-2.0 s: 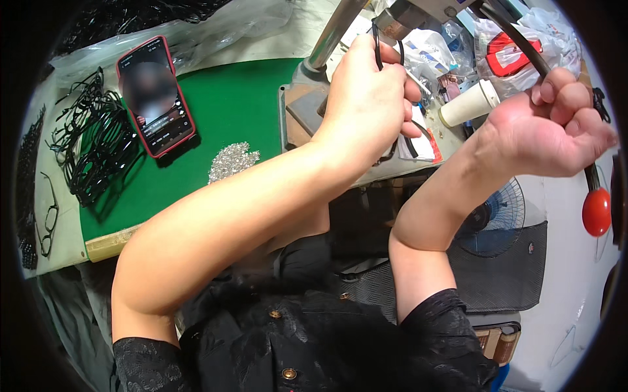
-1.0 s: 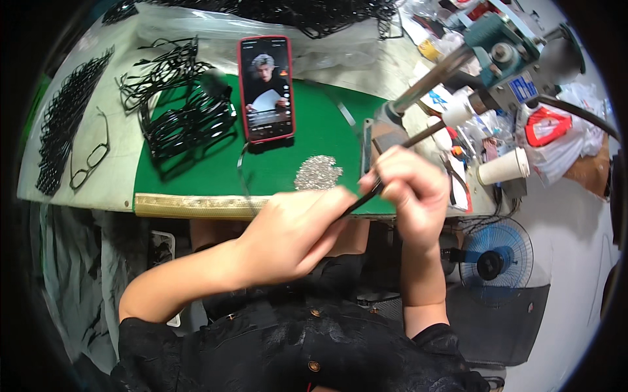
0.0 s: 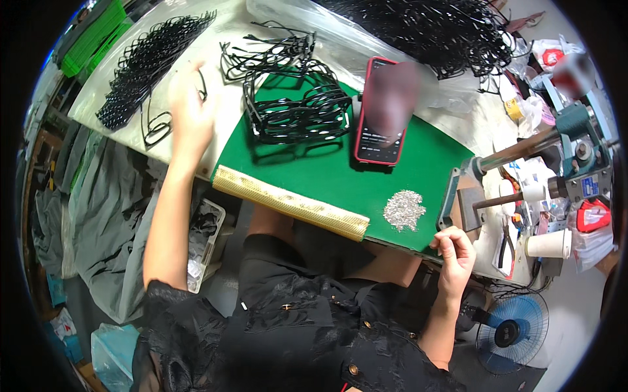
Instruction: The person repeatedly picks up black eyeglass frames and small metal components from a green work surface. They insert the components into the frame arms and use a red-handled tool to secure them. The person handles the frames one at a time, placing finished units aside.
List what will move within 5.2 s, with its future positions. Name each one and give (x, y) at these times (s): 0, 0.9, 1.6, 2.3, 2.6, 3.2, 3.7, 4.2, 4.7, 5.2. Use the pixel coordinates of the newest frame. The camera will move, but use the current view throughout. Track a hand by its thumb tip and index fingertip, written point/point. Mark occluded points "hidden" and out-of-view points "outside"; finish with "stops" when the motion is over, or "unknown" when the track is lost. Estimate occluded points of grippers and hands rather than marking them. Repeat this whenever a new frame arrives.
black eyeglass frame: (172, 116) (193, 115) stops
black eyeglass frame: hidden (300, 40) (260, 37) (359, 173) (383, 200) (376, 207) (373, 213) stops
left hand: (218, 91)/(196, 60) (275, 41)/(290, 31) (264, 37)/outside (361, 197)/(365, 135) (382, 217)/(377, 147) (357, 223)/(383, 180) (355, 226)/(383, 193) (359, 229)/(387, 196) stops
right hand: (441, 237)/(437, 238) (442, 246)/(437, 245) (410, 252)/(420, 232) (424, 239)/(427, 234) (421, 239)/(424, 235) (419, 236)/(422, 233) (415, 228)/(422, 228) (416, 235)/(423, 233) (418, 230)/(424, 230) (418, 232)/(422, 228)

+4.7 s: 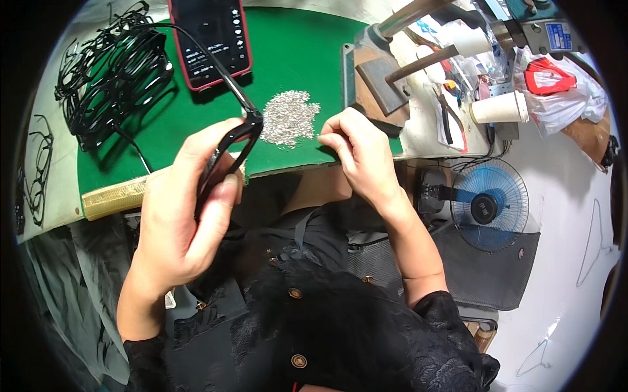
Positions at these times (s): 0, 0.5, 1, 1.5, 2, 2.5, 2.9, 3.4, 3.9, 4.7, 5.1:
black eyeglass frame: (231, 152) (231, 151) (237, 151) (342, 184) (376, 189) (370, 186) (363, 189) (368, 192) (365, 190) stops
left hand: (218, 182)/(234, 116) (219, 179)/(236, 113) (224, 179)/(239, 115) (356, 239)/(353, 140) (379, 235)/(384, 165) (375, 228)/(374, 163) (367, 232)/(374, 161) (370, 233)/(378, 169) (377, 231)/(383, 172) stops
right hand: (325, 136)/(332, 133) (325, 138)/(329, 132) (321, 145)/(330, 140) (404, 126)/(386, 131) (408, 144)/(396, 142) (407, 140)/(395, 135) (397, 140)/(388, 135) (405, 143)/(396, 143) (400, 142)/(396, 143) (389, 148)/(403, 136) (380, 149)/(399, 139)

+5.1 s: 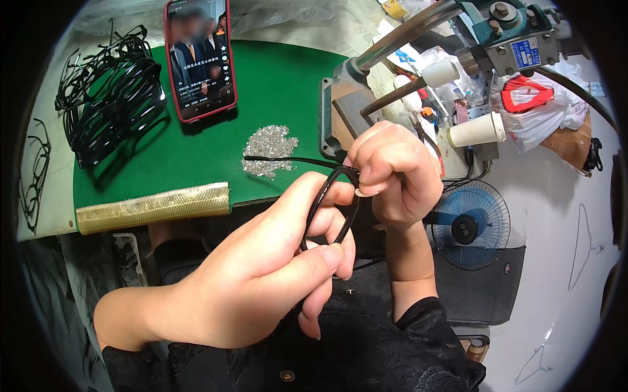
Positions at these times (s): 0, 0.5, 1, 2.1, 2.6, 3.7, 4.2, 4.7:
black eyeglass frame: (332, 213) (335, 215) (343, 196) (383, 151) (431, 102) (447, 117) (438, 107) (298, 159)
press lever with red knob: (581, 92) (581, 92) (581, 92) (581, 92) (581, 92) (574, 123) (585, 97) (584, 95)
left hand: (346, 253)/(352, 201) (339, 254)/(352, 199) (367, 227)/(368, 177) (410, 153)/(399, 132) (453, 83)/(440, 70) (463, 96)/(456, 90) (456, 102)/(448, 90) (296, 186)/(299, 166)
right hand: (347, 180)/(364, 170) (353, 178)/(367, 167) (373, 153)/(384, 143) (418, 113)/(427, 102) (423, 140)/(422, 136) (607, 180)/(579, 168) (595, 145)/(595, 115) (354, 143)/(314, 136)

